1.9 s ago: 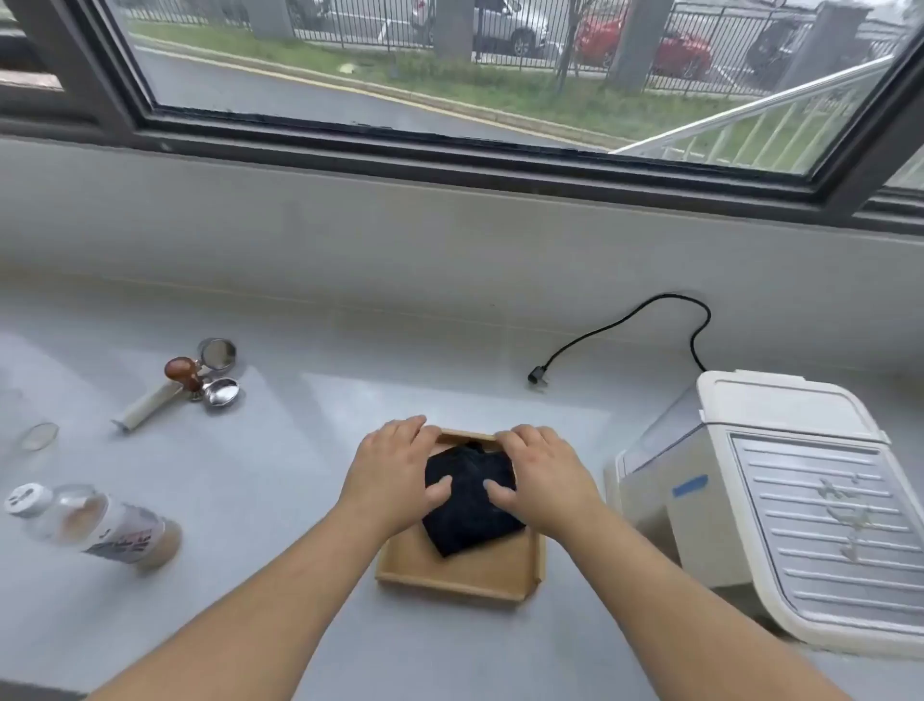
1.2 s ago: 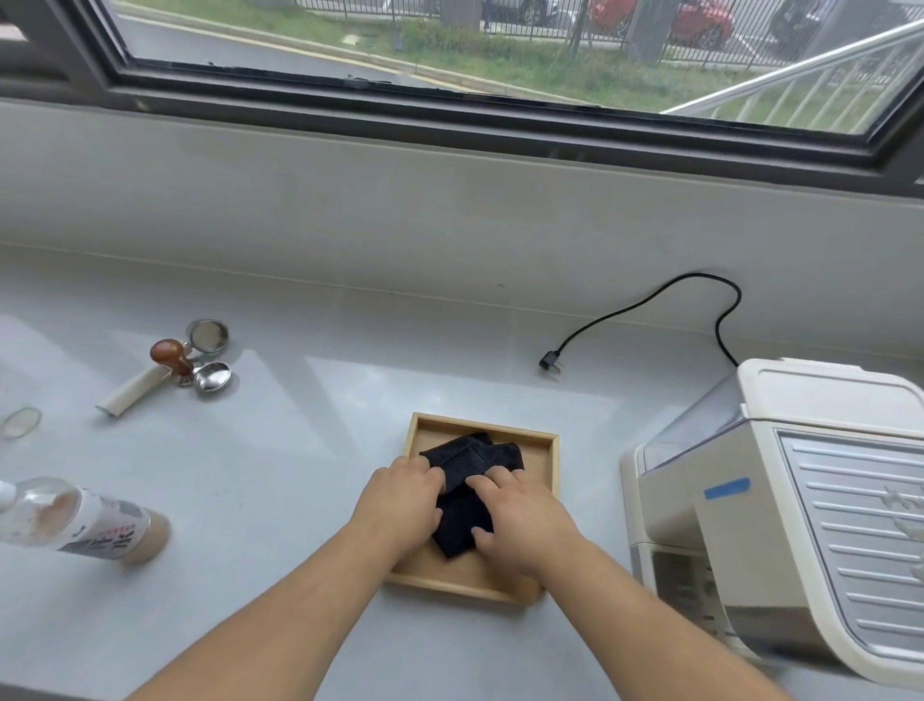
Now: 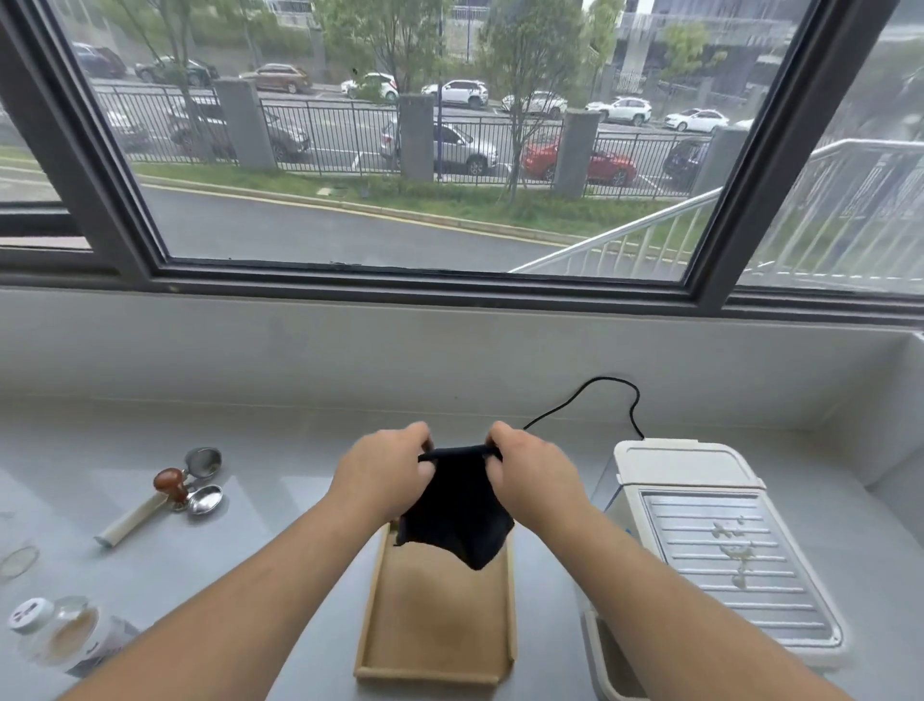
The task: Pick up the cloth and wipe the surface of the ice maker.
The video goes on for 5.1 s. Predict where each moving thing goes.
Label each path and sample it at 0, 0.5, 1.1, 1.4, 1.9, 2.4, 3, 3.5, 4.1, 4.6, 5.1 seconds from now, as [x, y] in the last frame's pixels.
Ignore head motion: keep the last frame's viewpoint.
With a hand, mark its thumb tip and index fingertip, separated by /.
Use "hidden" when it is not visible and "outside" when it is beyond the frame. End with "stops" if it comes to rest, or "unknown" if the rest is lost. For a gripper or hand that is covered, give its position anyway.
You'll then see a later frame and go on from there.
dark navy cloth: [458, 506] [509, 434] [671, 411] [729, 414] [691, 445] [680, 451] [698, 460] [720, 516] [744, 585] [745, 509] [695, 457]
left hand: [422, 456]/[425, 448] [499, 372]/[502, 367] [673, 361]/[645, 339] [710, 437]/[670, 389] [679, 498]/[675, 473] [665, 493]/[655, 471] [661, 484]/[673, 445] [680, 475]/[677, 460] [683, 482]/[674, 471] [715, 509]/[676, 471] [669, 482]/[668, 450]
right hand: [497, 453]/[499, 457] [530, 401]/[538, 399] [679, 368]/[671, 358] [745, 375]/[730, 362] [710, 455]/[687, 428] [695, 469]/[679, 443] [698, 481]/[701, 475] [713, 552]/[718, 542] [764, 632]/[775, 618] [758, 534]/[761, 529] [699, 467]/[703, 461]

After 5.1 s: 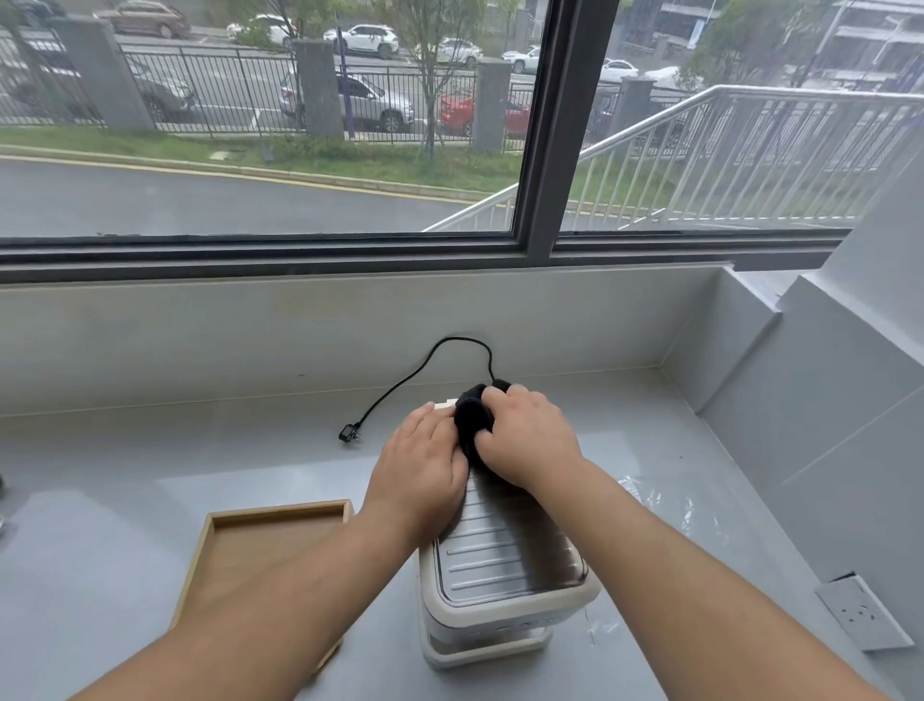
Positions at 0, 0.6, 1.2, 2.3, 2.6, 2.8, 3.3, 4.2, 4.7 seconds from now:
dark navy cloth: [474, 418] [450, 434] [458, 554] [521, 433] [482, 396] [449, 399] [420, 418] [411, 451] [402, 513]
left hand: [452, 446]/[459, 412] [428, 443]/[440, 427] [471, 435]/[462, 420] [474, 455]/[467, 427] [475, 455]/[471, 431] [463, 453]/[458, 439] [416, 384]/[429, 406] [390, 473]/[401, 460] [391, 528]/[388, 525]
right hand: [482, 427]/[490, 420] [456, 475]/[459, 459] [473, 594]/[477, 572] [552, 435]/[544, 430] [509, 396]/[508, 390] [471, 400]/[471, 395] [433, 423]/[419, 400] [448, 461]/[447, 431] [451, 463]/[449, 438]

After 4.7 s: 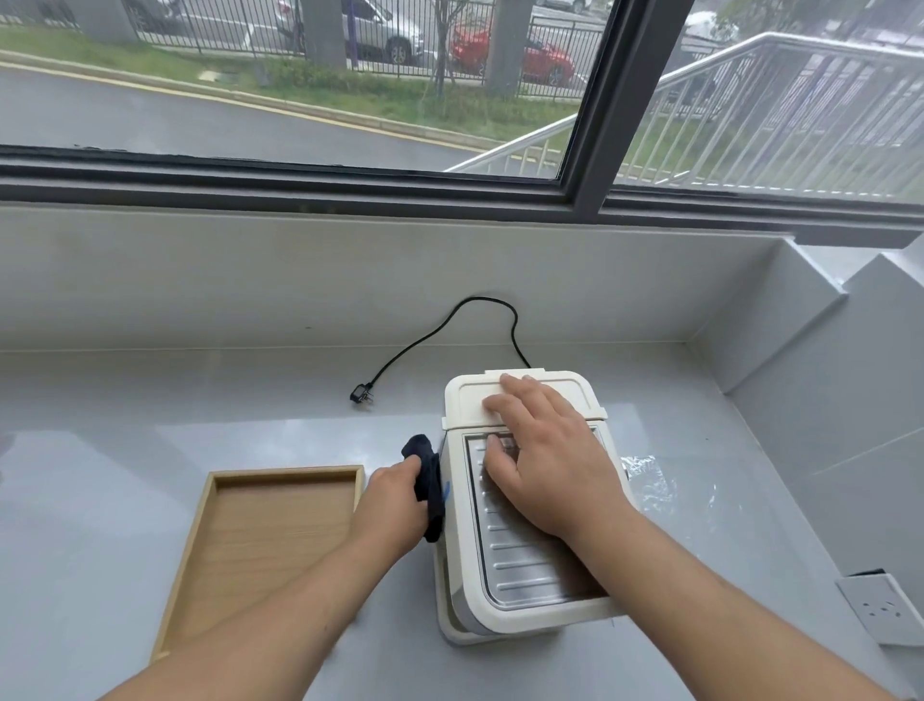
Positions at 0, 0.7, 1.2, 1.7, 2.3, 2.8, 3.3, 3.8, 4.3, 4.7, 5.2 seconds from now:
dark navy cloth: [427, 486] [423, 498] [427, 584] [468, 641] [555, 640] [581, 619] [587, 586] [569, 591] [572, 554] [564, 516] [571, 468]
left hand: [415, 500]/[413, 497] [415, 502]/[416, 497] [435, 600]/[422, 585] [471, 652]/[456, 644] [550, 644]/[549, 650] [592, 644]/[601, 659] [713, 673]/[704, 642] [656, 485]/[639, 442] [628, 477]/[579, 402] stops
right hand: [495, 442]/[491, 412] [497, 442]/[491, 409] [501, 443]/[494, 411] [525, 457]/[517, 430] [686, 562]/[680, 531] [593, 673]/[597, 608] [617, 599]/[594, 575] [600, 577]/[585, 568] [594, 536]/[581, 526] [581, 485]/[568, 487] [579, 441]/[567, 439]

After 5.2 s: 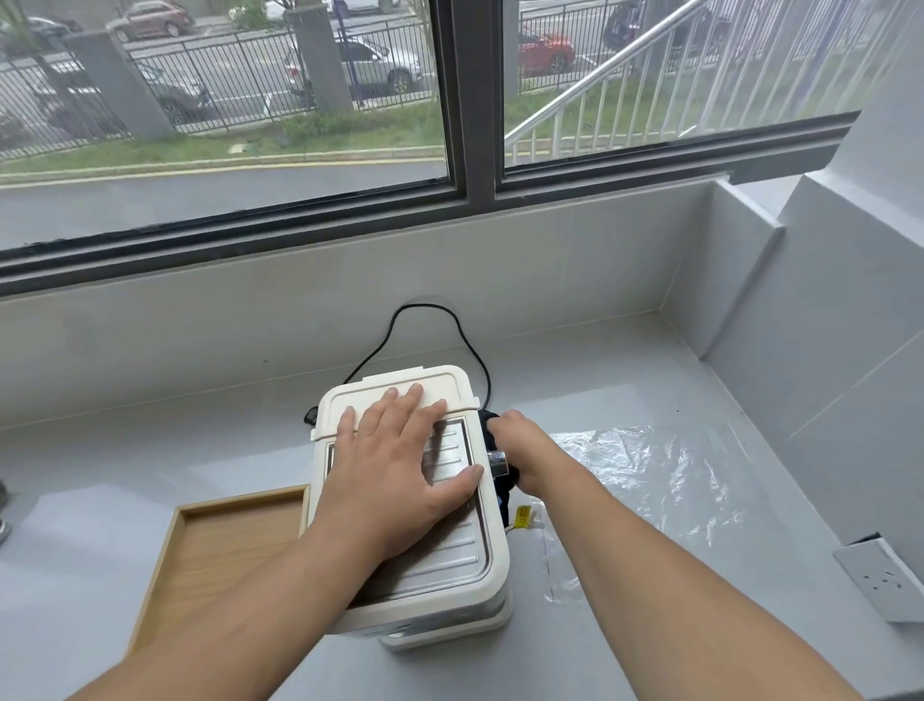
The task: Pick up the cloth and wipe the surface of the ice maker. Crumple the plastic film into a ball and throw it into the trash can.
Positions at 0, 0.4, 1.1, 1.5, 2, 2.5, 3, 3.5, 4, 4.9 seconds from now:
dark navy cloth: [497, 463] [498, 430] [454, 408] [440, 421] [425, 448] [404, 473] [411, 496] [404, 495] stops
left hand: [475, 464]/[443, 396] [474, 465]/[441, 397] [453, 454]/[438, 408] [412, 471]/[402, 449] [371, 493]/[371, 454] [330, 527]/[332, 489] [329, 534]/[350, 445] [480, 565]/[487, 441] [647, 562]/[644, 450] [662, 539]/[636, 473]
right hand: [494, 433]/[485, 434] [487, 404]/[482, 402] [433, 416]/[432, 408] [412, 445]/[408, 435] [378, 484]/[362, 477] [332, 524]/[324, 508] [371, 507]/[383, 456] [495, 537]/[562, 439] [664, 540]/[720, 452] [676, 542]/[701, 482]

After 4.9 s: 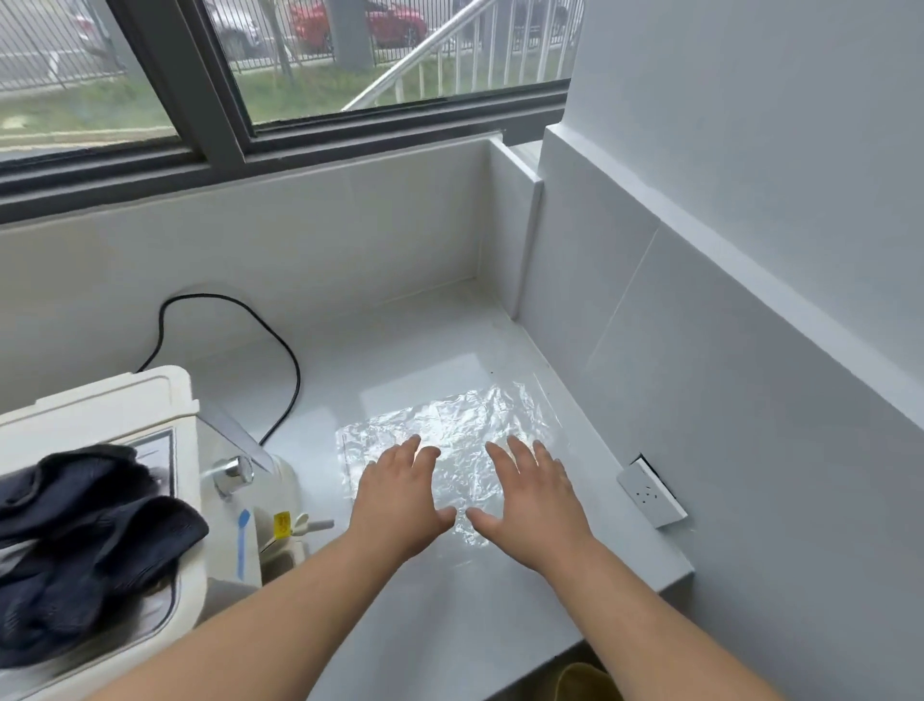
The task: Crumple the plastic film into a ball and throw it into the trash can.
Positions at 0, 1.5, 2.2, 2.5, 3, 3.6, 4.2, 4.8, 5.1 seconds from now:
clear plastic film: [455, 460] [469, 540] [418, 651] outside outside outside outside [654, 696] outside
left hand: [457, 506]/[435, 444] [488, 519]/[473, 520] [468, 606]/[468, 554] outside/[476, 566] outside outside/[681, 650] [644, 659]/[630, 590] [616, 648]/[611, 584] [613, 648]/[610, 582]
right hand: [468, 506]/[494, 440] [486, 474]/[478, 480] [493, 515]/[493, 506] [509, 548]/[504, 533] outside/[539, 660] outside/[702, 694] outside [606, 682]/[622, 669] [599, 694]/[616, 676]

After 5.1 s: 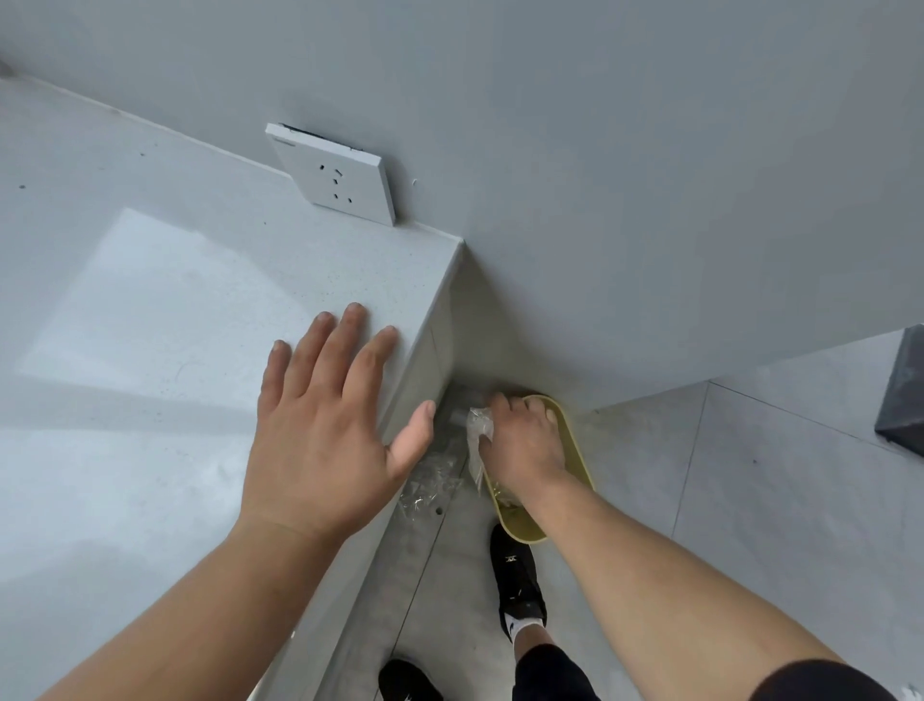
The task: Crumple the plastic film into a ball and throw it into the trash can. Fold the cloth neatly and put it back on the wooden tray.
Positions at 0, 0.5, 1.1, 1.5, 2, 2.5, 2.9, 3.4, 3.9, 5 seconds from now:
clear plastic film: [479, 438] [507, 464] [541, 541] [541, 541] [541, 541] [541, 541] hidden hidden hidden hidden
left hand: [419, 403]/[376, 335] [422, 403]/[377, 336] [424, 405]/[376, 334] [415, 431]/[369, 344] [286, 411]/[192, 228] unknown
right hand: [486, 435]/[493, 406] [524, 470]/[518, 423] [511, 463]/[518, 422] [487, 441]/[511, 376] [459, 376]/[502, 257] outside unknown

